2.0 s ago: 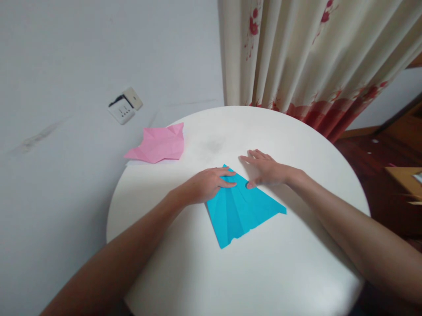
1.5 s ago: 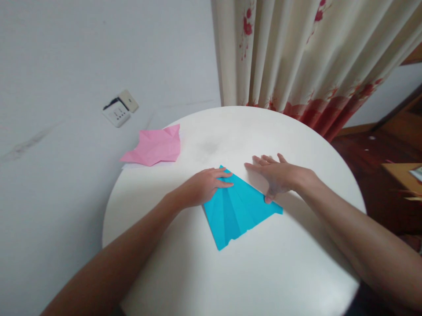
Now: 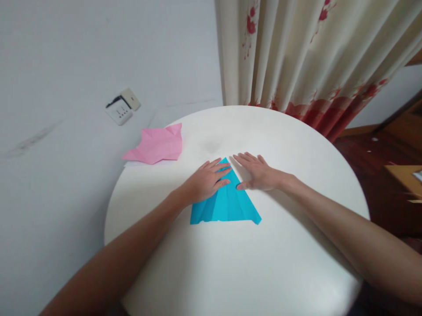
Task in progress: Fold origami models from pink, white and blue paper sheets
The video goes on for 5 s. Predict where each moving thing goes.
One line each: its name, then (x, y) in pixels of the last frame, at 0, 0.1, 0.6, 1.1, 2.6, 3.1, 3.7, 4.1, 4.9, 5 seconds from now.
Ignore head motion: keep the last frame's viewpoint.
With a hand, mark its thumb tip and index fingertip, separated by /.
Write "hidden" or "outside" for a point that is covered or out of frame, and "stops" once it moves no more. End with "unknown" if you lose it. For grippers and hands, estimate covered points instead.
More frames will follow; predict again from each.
left hand: (229, 183)/(233, 171) (229, 182)/(232, 167) (227, 181)/(231, 169) (226, 179)/(231, 169) (224, 186)/(230, 169) (224, 186)/(230, 170) (224, 186)/(228, 169) (215, 184)/(227, 188) (215, 186)/(226, 192) (217, 186)/(226, 193)
right hand: (236, 189)/(232, 156) (237, 189)/(232, 158) (236, 190)/(231, 164) (237, 192)/(231, 164) (240, 199)/(231, 163) (262, 225)/(233, 176) (228, 185)/(226, 167) stops

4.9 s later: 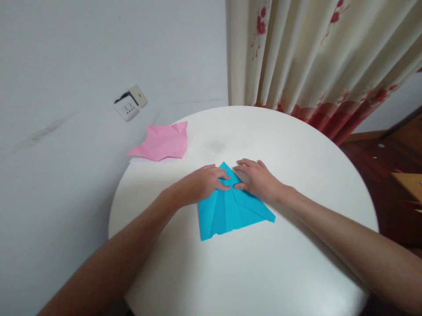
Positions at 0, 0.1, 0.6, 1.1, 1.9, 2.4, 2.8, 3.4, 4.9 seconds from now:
right hand: (234, 186)/(233, 169) (234, 186)/(233, 169) (234, 185)/(232, 170) (233, 183)/(231, 169) (236, 182)/(232, 169) (235, 184)/(233, 169) (235, 184)/(232, 169) (237, 201)/(231, 168) (235, 186)/(230, 170)

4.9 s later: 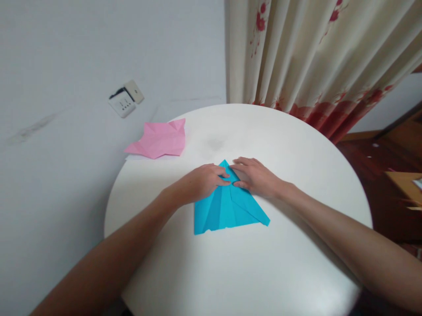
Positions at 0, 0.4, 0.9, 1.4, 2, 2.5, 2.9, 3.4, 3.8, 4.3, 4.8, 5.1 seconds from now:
right hand: (233, 184)/(228, 168) (232, 178)/(227, 166) (229, 171)/(226, 159) stops

